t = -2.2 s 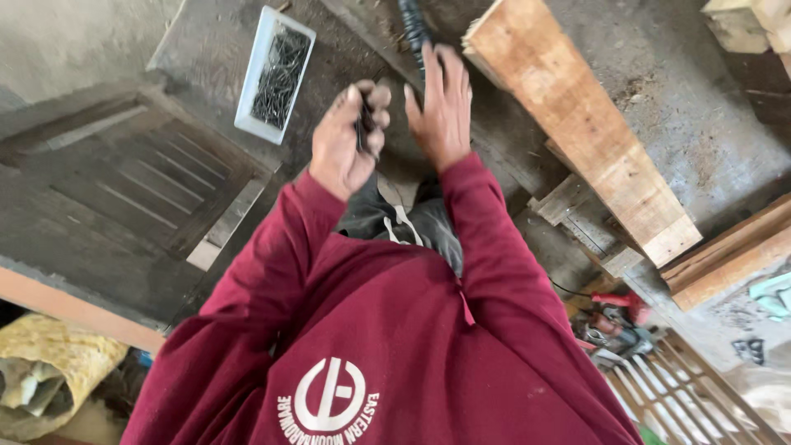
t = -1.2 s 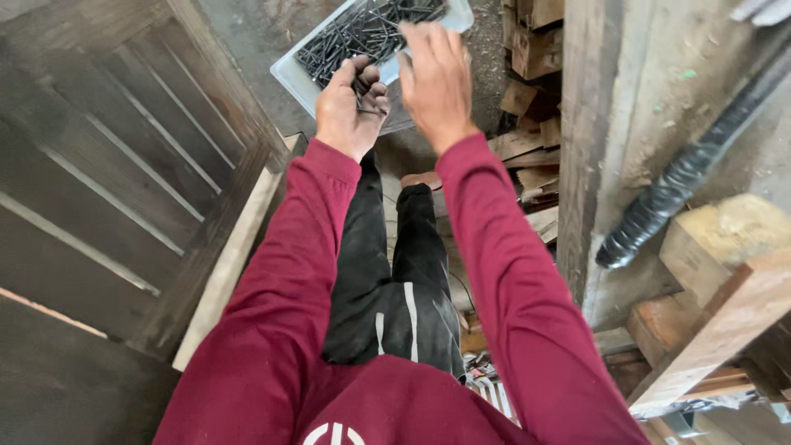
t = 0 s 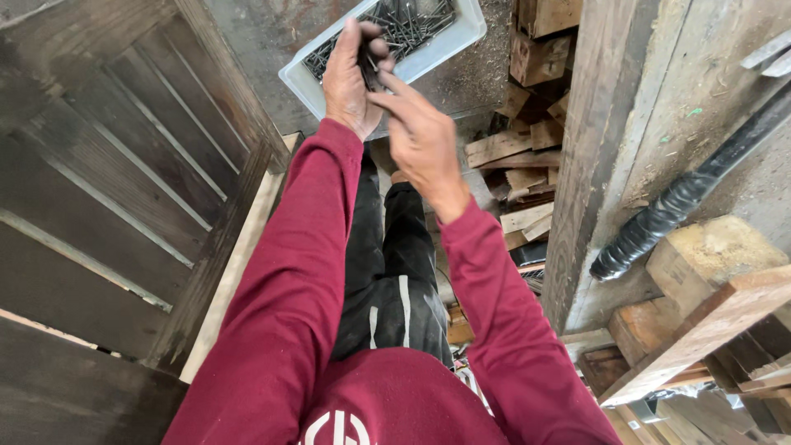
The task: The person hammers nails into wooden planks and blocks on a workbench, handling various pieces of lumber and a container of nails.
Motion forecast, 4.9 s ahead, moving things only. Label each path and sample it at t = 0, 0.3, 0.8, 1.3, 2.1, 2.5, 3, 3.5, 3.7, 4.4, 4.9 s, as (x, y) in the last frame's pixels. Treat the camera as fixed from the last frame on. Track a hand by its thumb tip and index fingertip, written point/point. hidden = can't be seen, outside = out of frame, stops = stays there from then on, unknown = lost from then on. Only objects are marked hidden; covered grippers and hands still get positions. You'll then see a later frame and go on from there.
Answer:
claw hammer with black taped handle: (723, 161) (723, 161) (723, 161) (723, 161) (521, 13) (487, 288) outside outside outside outside outside
bunch of dark nails: (370, 68) (350, 102) (339, 62) (368, 40) (387, 102) (417, 237) outside outside stops
left hand: (344, 23)/(368, 37) (332, 52)/(351, 67) (320, 15)/(342, 32) outside/(374, 19) (400, 65)/(408, 75) (443, 223)/(441, 227) outside outside outside outside outside
right hand: (393, 108)/(383, 87) (392, 55)/(395, 34) (375, 20)/(379, 11) (345, 42)/(357, 23) (456, 112)/(489, 117) (423, 295)/(443, 290) (429, 421)/(430, 422) (410, 416)/(411, 415) (412, 423)/(411, 419) (422, 420)/(415, 414) (425, 420)/(420, 412)

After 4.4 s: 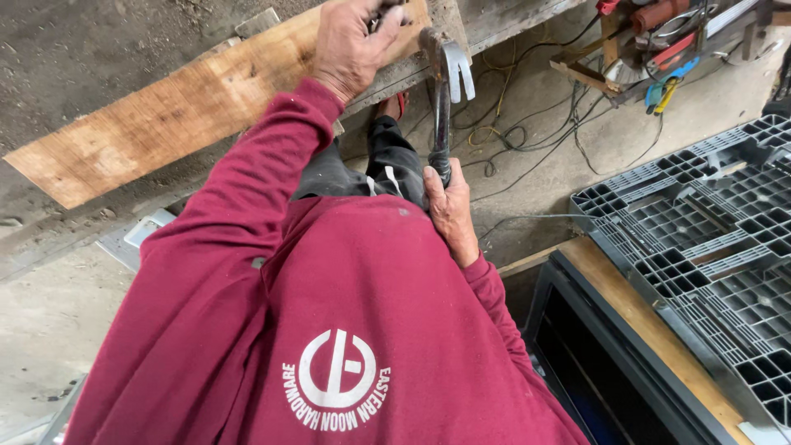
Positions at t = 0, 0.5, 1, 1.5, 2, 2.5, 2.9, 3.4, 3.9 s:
claw hammer with black taped handle: (442, 114) (431, 105) (428, 100) (421, 99) (466, 53) (439, 94) (415, 106) (423, 108) (421, 107)
bunch of dark nails: (376, 21) (369, 31) (370, 33) (373, 28) outside outside outside (337, 34) (334, 44)
left hand: (405, 13)/(396, 19) (393, 16)/(392, 3) (395, 26)/(398, 15) (392, 30)/(395, 14) outside outside outside (334, 16)/outside (331, 8)/(336, 6)
right hand: (427, 168)/(431, 174) (422, 166)/(426, 168) (426, 167)/(431, 171) (429, 171)/(436, 175) (461, 153)/(458, 153) (429, 161)/(433, 171) (418, 165)/(420, 172) (428, 158)/(431, 168) (429, 161)/(430, 169)

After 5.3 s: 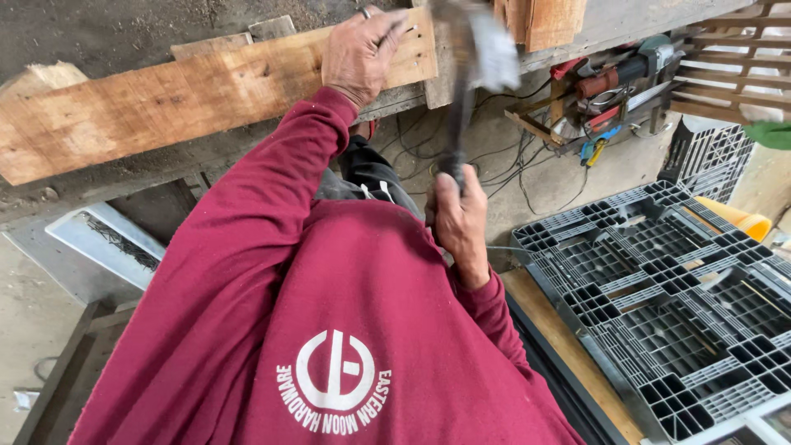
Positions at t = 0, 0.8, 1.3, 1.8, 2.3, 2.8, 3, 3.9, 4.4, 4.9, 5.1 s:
claw hammer with black taped handle: (461, 105) (437, 112) (448, 100) (436, 117) (303, 177) (344, 78) (329, 29) (364, 77) stops
bunch of dark nails: (382, 37) (338, 13) (338, 12) (315, 36) (192, 195) hidden hidden hidden hidden outside hidden
long light wooden plank: (222, 94) (222, 94) (222, 94) (222, 94) (222, 94) (222, 94) (222, 94) (222, 94) (144, 98) (207, 109) (207, 109)
pale chunky wooden block: (43, 80) (43, 80) (43, 80) (43, 80) (43, 80) (43, 80) (43, 80) (43, 80) (16, 107) (11, 117) (11, 117)
left hand: (397, 27)/(402, 13) (346, 4)/outside (348, 7)/outside (324, 27)/(326, 30) (179, 186)/(189, 181) (202, 153)/(147, 106) (221, 140)/(166, 66) (63, 208)/outside (32, 162)/outside outside (137, 194)/(50, 123)
right hand: (442, 177)/(439, 179) (438, 162)/(437, 171) (437, 160)/(437, 171) (429, 182)/(435, 188) (335, 215)/(342, 191) (316, 169)/(329, 151) (301, 99)/(303, 54) (107, 189)/(112, 187) (39, 169)/(53, 181) (168, 185)/(170, 163) (242, 150)/(256, 115)

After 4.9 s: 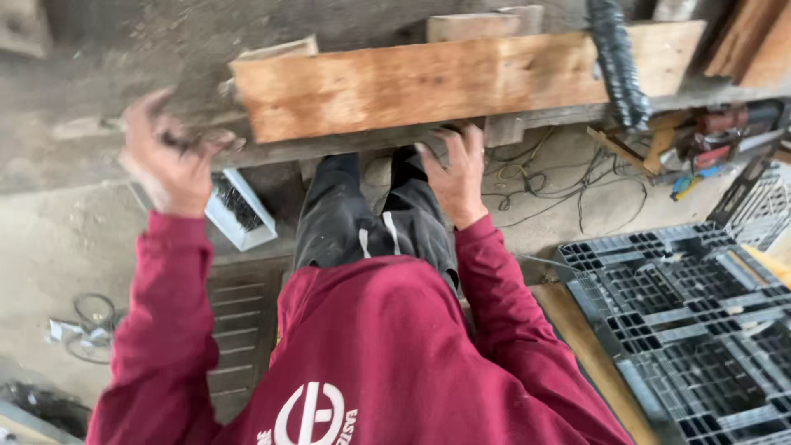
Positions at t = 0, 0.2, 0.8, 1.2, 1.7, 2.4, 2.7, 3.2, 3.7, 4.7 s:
bunch of dark nails: (179, 140) hidden hidden hidden hidden (597, 143) (624, 133) (617, 129) (598, 141) hidden
long light wooden plank: (470, 80) (470, 80) (489, 77) (499, 77) (506, 82) (540, 72) (540, 72) (587, 72) (552, 80) (496, 106)
brown wooden block: (472, 27) (472, 27) hidden hidden hidden (543, 9) (567, 21) (567, 21) hidden hidden
left hand: (258, 133)/(199, 74) (432, 150)/(404, 67) (491, 106)/(486, 57) (494, 111)/(491, 50) (507, 112)/(506, 55) (613, 136)/(607, 119) (631, 135)/(628, 113) (635, 119)/(615, 113) (612, 138)/(607, 123) (482, 131)/(478, 108)
right hand: (419, 144)/(436, 124) (475, 124)/(513, 94) (475, 95)/(476, 79) (472, 106)/(477, 70) (469, 107)/(474, 69) (504, 120)/(513, 96) (591, 126)/(620, 113) (633, 105)/(673, 81) (593, 136)/(614, 124) (485, 116)/(495, 97)

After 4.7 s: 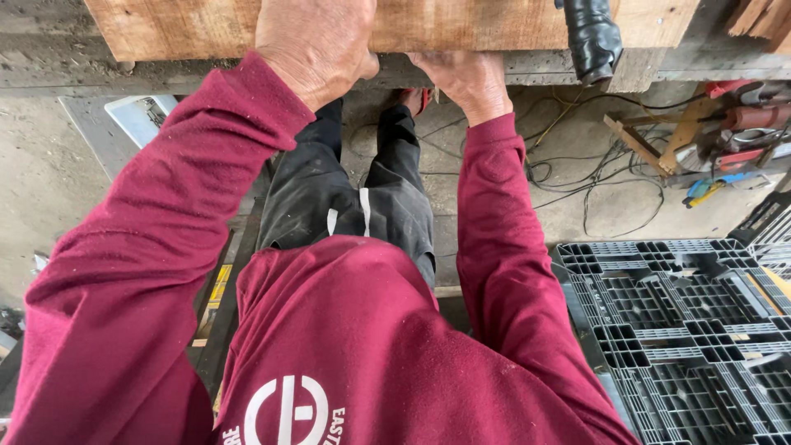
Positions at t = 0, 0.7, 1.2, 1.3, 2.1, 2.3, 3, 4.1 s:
claw hammer with black taped handle: (591, 35) (591, 35) (591, 35) (591, 35) (514, 93) (452, 144) (468, 125) (466, 119)
bunch of dark nails: hidden hidden (333, 29) (336, 96) (382, 112) (371, 109) (367, 49) hidden
long light wooden plank: (395, 25) (389, 29) (387, 10) stops
left hand: (366, 54)/(352, 16) (360, 55)/(337, 13) (368, 48)/(345, 29) (343, 46)/(365, 49) (371, 73)/(385, 62) (358, 78)/(365, 79) (370, 1)/(389, 22) outside/(419, 4)
right hand: (412, 53)/(426, 27) (421, 59)/(414, 31) (413, 109)/(448, 56) (443, 165)/(446, 134) (485, 158)/(503, 105) (404, 217)/(422, 206) (431, 193)/(439, 188) (434, 186)/(441, 179)

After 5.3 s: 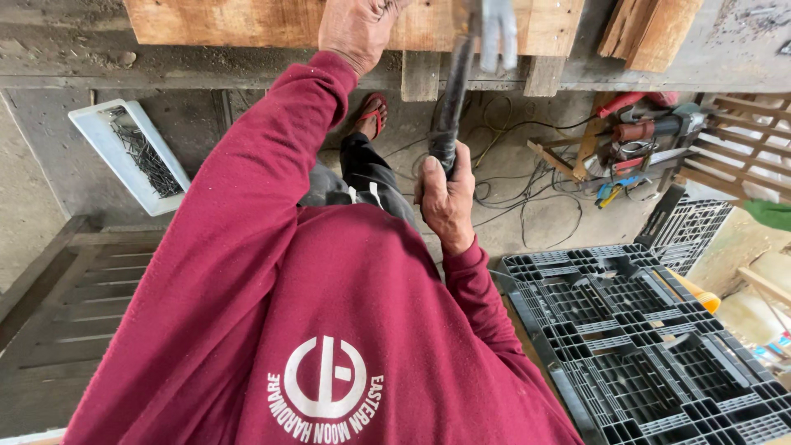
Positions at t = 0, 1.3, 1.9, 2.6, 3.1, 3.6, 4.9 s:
claw hammer with black taped handle: (455, 93) (681, 238) (697, 279) (445, 68) (426, 83) (435, 89) (415, 110)
right hand: (430, 157)/(433, 145) (524, 200)/(511, 149) (499, 173)/(493, 151) (443, 116)/(449, 128) (420, 133)/(424, 143) (422, 155)/(421, 164) (394, 158)/(398, 166)

